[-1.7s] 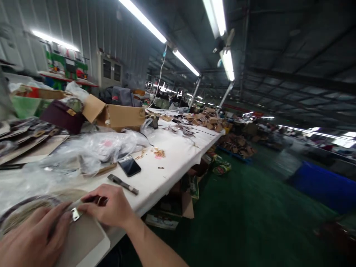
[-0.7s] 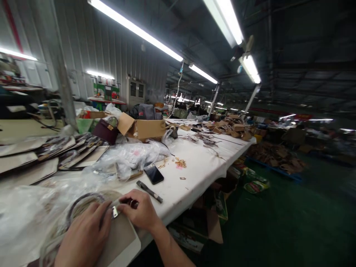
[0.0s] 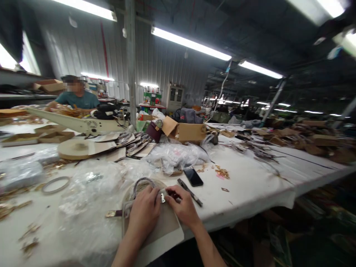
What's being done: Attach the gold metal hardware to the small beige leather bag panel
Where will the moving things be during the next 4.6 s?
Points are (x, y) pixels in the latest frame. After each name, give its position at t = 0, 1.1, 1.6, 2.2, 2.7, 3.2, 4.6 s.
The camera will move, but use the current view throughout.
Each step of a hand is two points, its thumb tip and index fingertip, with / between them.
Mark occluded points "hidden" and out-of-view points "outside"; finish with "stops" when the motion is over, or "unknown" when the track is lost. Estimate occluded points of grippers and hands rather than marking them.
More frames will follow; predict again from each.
left hand: (160, 194)/(163, 195) (162, 198)/(161, 198) (163, 199)/(161, 198) (162, 199)/(162, 198) (161, 195)/(162, 192) (154, 188)/(151, 179) (124, 192)/(127, 198)

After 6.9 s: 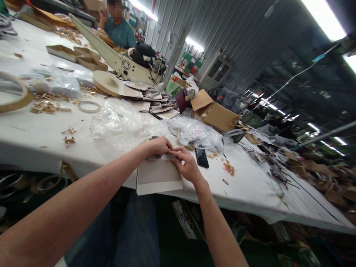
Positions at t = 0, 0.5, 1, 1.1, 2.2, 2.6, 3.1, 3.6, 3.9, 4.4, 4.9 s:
flat dark metal hand tool: hidden hidden (199, 167) (201, 166) (176, 144) (177, 147) (181, 147) (179, 145) (179, 143) (177, 143) (174, 139)
right hand: (173, 159)/(168, 153) (188, 156)/(189, 152) (196, 151)/(197, 154) (202, 149)/(202, 154) (179, 122)/(182, 142) (179, 128)/(182, 148) (185, 123)/(187, 144) (176, 124)/(180, 134) (178, 118)/(183, 135) (176, 117)/(180, 136) (172, 114)/(177, 130)

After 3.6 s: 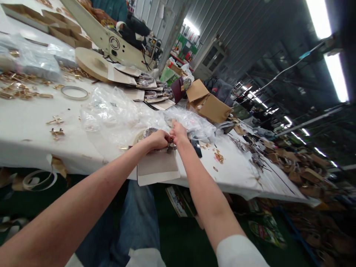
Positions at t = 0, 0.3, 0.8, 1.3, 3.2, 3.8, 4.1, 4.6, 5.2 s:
flat dark metal hand tool: (177, 139) (179, 138) (178, 138) (174, 134) hidden (200, 134) (183, 135) (179, 137) (159, 139)
right hand: (173, 117)/(177, 128) (177, 112)/(181, 129) (175, 112)/(179, 130) (171, 108)/(175, 124) unknown

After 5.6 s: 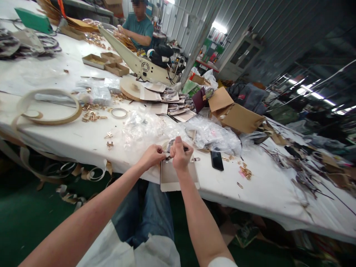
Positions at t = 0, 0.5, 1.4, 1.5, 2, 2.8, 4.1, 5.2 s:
flat dark metal hand tool: (177, 154) (180, 157) (179, 156) (179, 156) (178, 154) (175, 151) (203, 169) (208, 167)
right hand: (178, 137)/(180, 153) (187, 137)/(186, 154) (195, 136)/(192, 152) (196, 137)/(192, 152) (188, 134)/(186, 151) (179, 128)/(181, 146) (217, 150)/(209, 166) (214, 147)/(209, 163)

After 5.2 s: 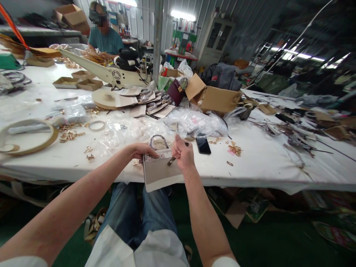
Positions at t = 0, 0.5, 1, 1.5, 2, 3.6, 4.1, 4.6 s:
flat dark metal hand tool: (178, 154) (171, 151) (168, 152) (169, 153) (171, 152) (166, 153) (164, 149) (165, 148)
right hand: (177, 134)/(182, 150) (170, 134)/(173, 151) (167, 136)/(172, 152) (170, 136)/(174, 153) (174, 133)/(178, 150) (168, 132)/(173, 150) (165, 130)/(171, 148) (161, 123)/(170, 140)

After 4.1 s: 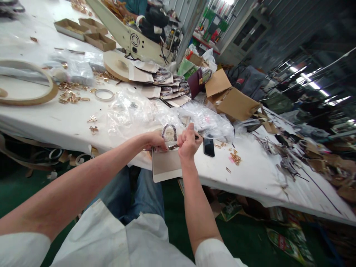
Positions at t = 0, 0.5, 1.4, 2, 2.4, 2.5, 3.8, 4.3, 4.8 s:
flat dark metal hand tool: (183, 144) (184, 143) (183, 149) (177, 137) (181, 145) (185, 148) (178, 142) (176, 143) (183, 149)
right hand: (192, 124)/(188, 143) (191, 115)/(190, 135) (189, 127)/(185, 146) (176, 110)/(179, 129) (191, 115)/(189, 135) (199, 128)/(193, 147) (184, 113)/(183, 133) (175, 116)/(178, 135) (191, 132)/(185, 148)

